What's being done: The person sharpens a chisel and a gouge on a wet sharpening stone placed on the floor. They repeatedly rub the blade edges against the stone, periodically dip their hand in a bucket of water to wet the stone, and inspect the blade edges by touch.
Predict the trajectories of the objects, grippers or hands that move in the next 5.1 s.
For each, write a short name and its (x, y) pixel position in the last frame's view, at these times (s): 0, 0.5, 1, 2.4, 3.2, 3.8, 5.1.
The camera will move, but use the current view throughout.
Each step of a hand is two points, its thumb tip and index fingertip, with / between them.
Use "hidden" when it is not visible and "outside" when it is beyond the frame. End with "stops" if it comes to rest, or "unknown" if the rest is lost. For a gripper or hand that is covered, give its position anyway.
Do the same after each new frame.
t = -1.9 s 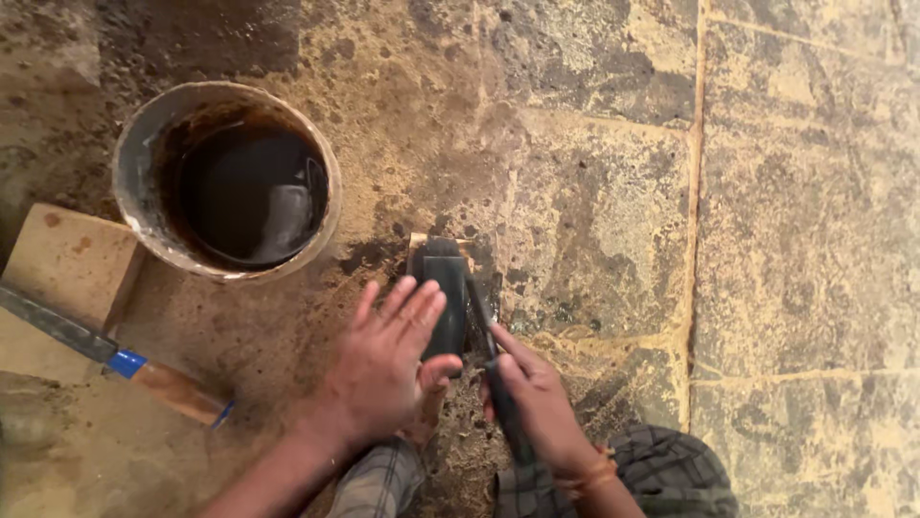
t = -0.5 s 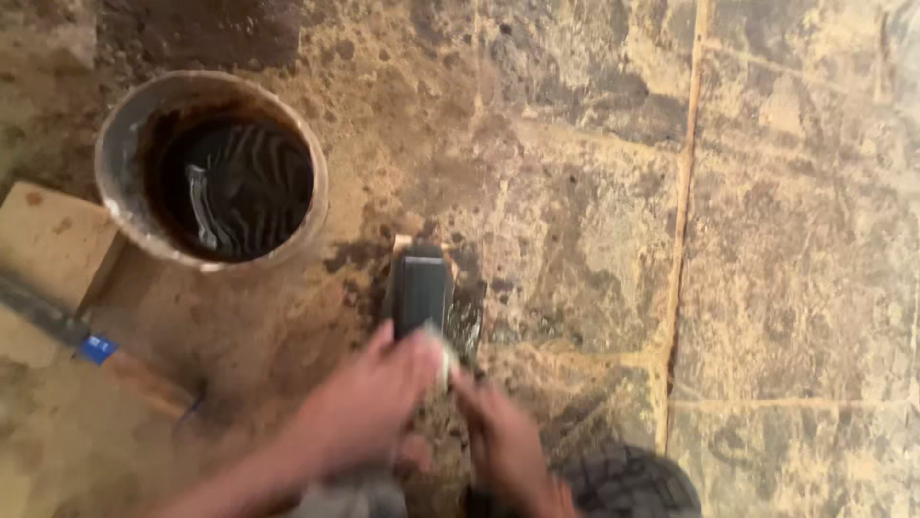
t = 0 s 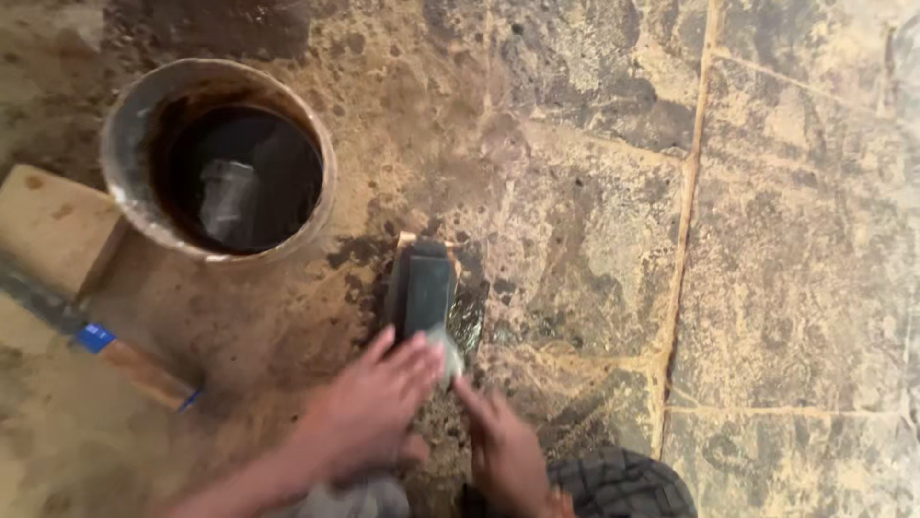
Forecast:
wide chisel with dark green handle: (461, 388) (462, 386) (462, 383) (464, 368) (460, 263) (462, 331) (464, 281)
left hand: (444, 427)/(455, 326) (431, 442)/(453, 335) (436, 436)/(448, 332) (443, 425)/(454, 317) (449, 364)/(442, 259) (453, 396)/(448, 291) (449, 372)/(448, 266)
right hand: (466, 392)/(451, 351) (469, 396)/(456, 359) (467, 399)/(454, 359) (475, 384)/(457, 335) (465, 325)/(465, 279) (463, 356)/(457, 316) (479, 336)/(465, 288)

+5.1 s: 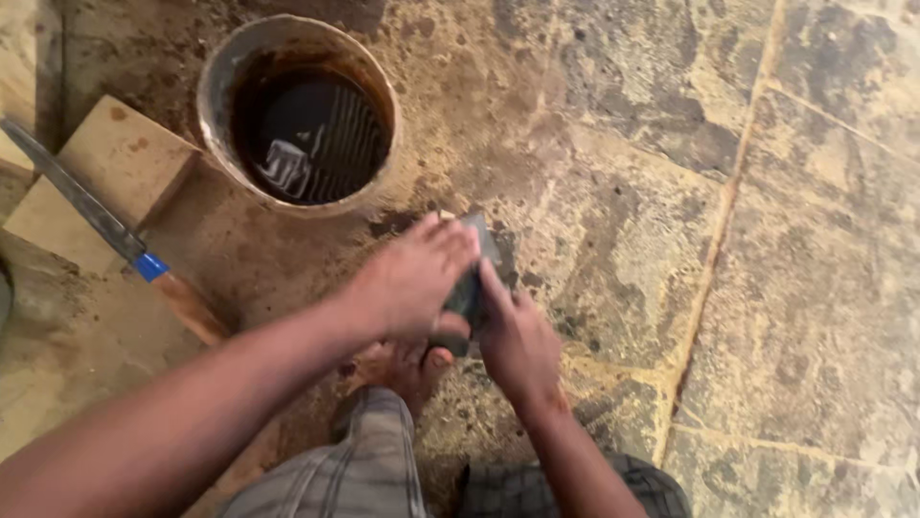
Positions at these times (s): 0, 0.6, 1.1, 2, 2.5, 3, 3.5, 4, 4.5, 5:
wide chisel with dark green handle: (489, 270) (501, 251) (527, 360) (511, 363) (511, 391) (501, 374) (485, 353) (487, 365) (486, 364) (488, 313)
left hand: (465, 354)/(477, 253) (496, 307)/(495, 208) (352, 170)/(324, 174) (488, 396)/(507, 299) (494, 359)/(480, 269) (457, 282)/(441, 252) (440, 299)/(444, 237) (447, 267)/(480, 235) (452, 392)/(471, 331) (443, 397)/(465, 292)
right hand: (494, 328)/(488, 279) (480, 286)/(507, 233) (554, 364)/(526, 322) (545, 363)/(506, 342) (544, 388)/(500, 351) (502, 395)/(504, 339) (482, 403)/(490, 330) (485, 431)/(513, 353) (494, 427)/(502, 389) (498, 370)/(500, 345)

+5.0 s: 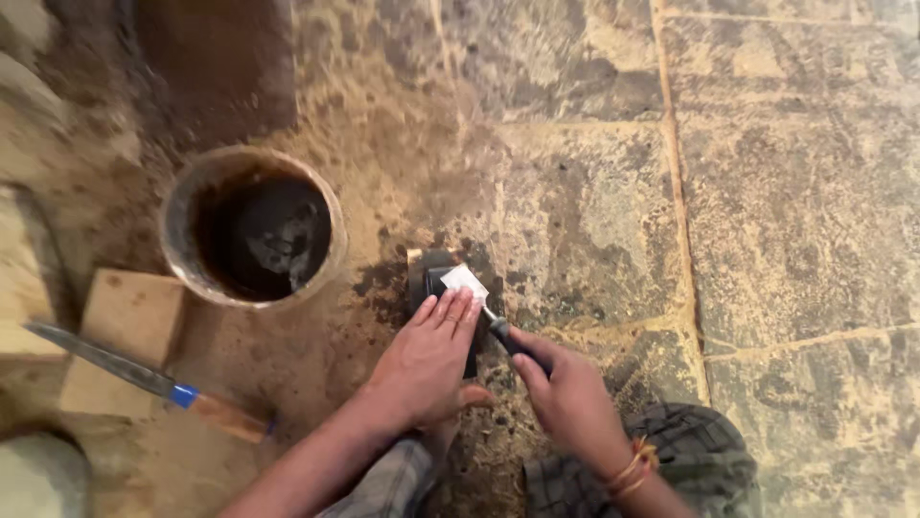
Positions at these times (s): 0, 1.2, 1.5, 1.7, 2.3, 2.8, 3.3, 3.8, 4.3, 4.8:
wide chisel with dark green handle: (496, 324) (502, 409) (477, 321) (499, 418) (483, 369) (486, 363) (481, 342) (476, 330) (488, 327) (492, 325)
left hand: (484, 415)/(469, 313) (471, 453)/(469, 351) (472, 406)/(457, 305) (478, 465)/(480, 357) (470, 460)/(464, 345) (481, 458)/(470, 336) (483, 438)/(467, 319) (480, 421)/(470, 306) (480, 415)/(474, 300) (481, 406)/(478, 296)
right hand: (524, 372)/(519, 348) (519, 437)/(508, 396) (500, 369)/(493, 337) (513, 444)/(503, 399) (508, 416)/(502, 383) (510, 418)/(504, 384) (508, 399)/(500, 366) (502, 384)/(496, 355) (510, 375)/(503, 348) (516, 373)/(510, 345)

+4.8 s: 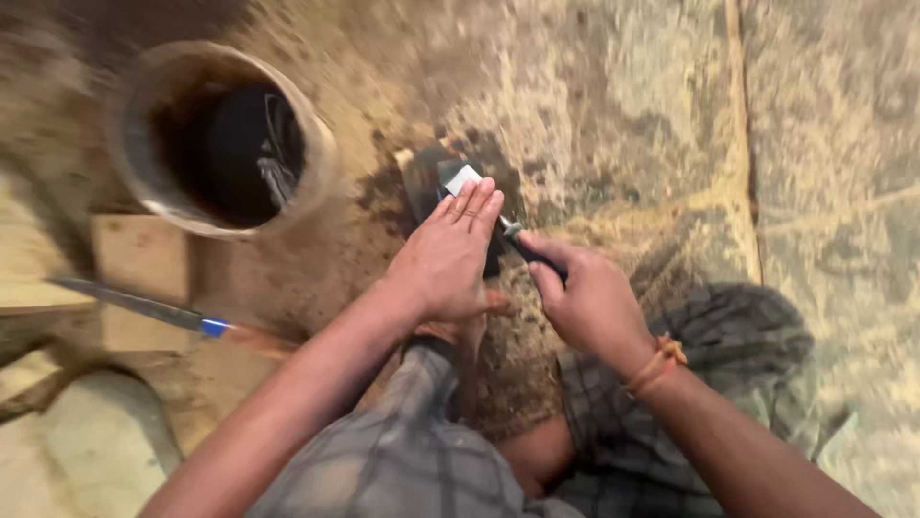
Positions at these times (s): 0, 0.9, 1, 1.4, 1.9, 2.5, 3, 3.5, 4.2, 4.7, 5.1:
wide chisel with dark green handle: (512, 230) (580, 283) (580, 277) (558, 272) (546, 286) (520, 272) (520, 264) (520, 265) (498, 245) stops
dark rectangular sharpening stone: (471, 220) (455, 209) (455, 209) (447, 217) (449, 221) stops
left hand: (508, 312)/(493, 201) (483, 232)/(424, 198) (484, 230)/(428, 204) (477, 235)/(420, 230) (462, 245)/(433, 262) (346, 161)/(336, 154) (301, 127)/(255, 111) (528, 328)/(500, 240) (504, 328)/(485, 233) (508, 341)/(490, 233) (507, 340)/(484, 227)
right hand: (540, 277)/(533, 249) (597, 324)/(596, 292) (597, 321)/(595, 289) (571, 314)/(571, 280) (560, 332)/(562, 295) (541, 318)/(543, 275) (544, 309)/(544, 269) (548, 310)/(547, 271) (528, 295)/(523, 261) (533, 302)/(527, 270) (533, 300)/(527, 274)

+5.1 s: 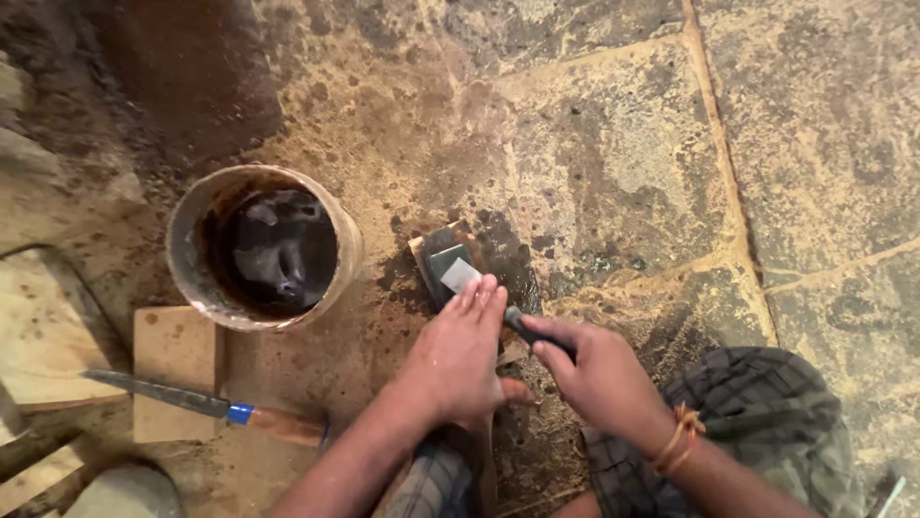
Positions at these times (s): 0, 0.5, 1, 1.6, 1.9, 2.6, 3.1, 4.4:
wide chisel with dark green handle: (513, 317) (511, 322) (514, 323) (520, 319) (526, 323) (523, 322) (529, 345) (518, 296)
left hand: (528, 407)/(498, 295) (522, 407)/(494, 295) (522, 399)/(500, 294) (547, 408)/(507, 287) (552, 405)/(511, 286) (553, 406)/(512, 286) (545, 432)/(512, 303) (549, 387)/(509, 270)
right hand: (551, 363)/(542, 337) (544, 366)/(537, 340) (547, 367)/(538, 337) (557, 364)/(547, 333) (559, 359)/(550, 330) (558, 362)/(546, 331) (564, 386)/(550, 352) (555, 340)/(544, 311)

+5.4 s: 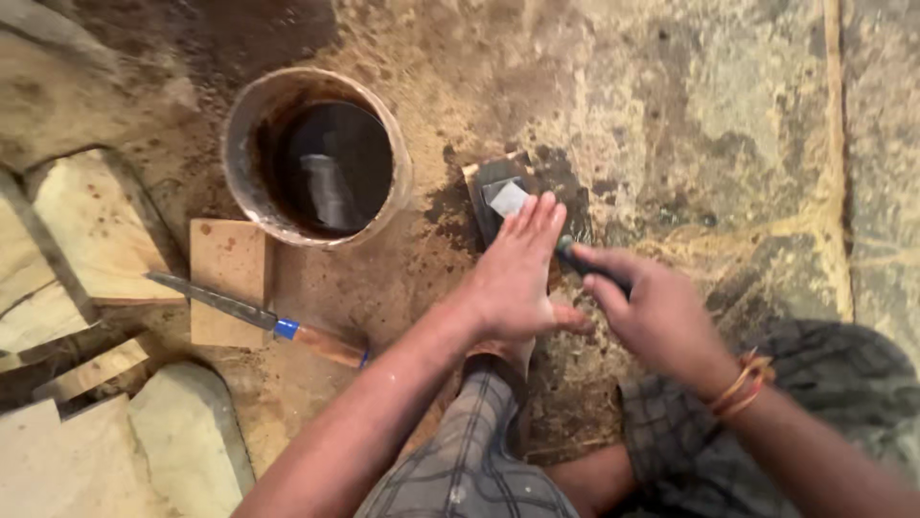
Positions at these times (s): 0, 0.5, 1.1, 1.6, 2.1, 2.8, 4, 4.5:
wide chisel with dark green handle: (565, 248) (556, 241) (578, 323) (586, 332) (592, 340) (568, 265) (591, 331) (583, 333)
left hand: (589, 346)/(557, 218) (593, 331)/(552, 208) (603, 386)/(567, 257) (588, 399)/(571, 264) (587, 398)/(577, 264) (579, 333)/(561, 217) (587, 379)/(576, 259) (578, 379)/(557, 254)
right hand: (599, 300)/(588, 270) (585, 286)/(579, 256) (600, 357)/(591, 317) (607, 356)/(597, 321) (603, 359)/(595, 320) (603, 313)/(593, 283) (607, 337)/(597, 307) (598, 344)/(585, 311)

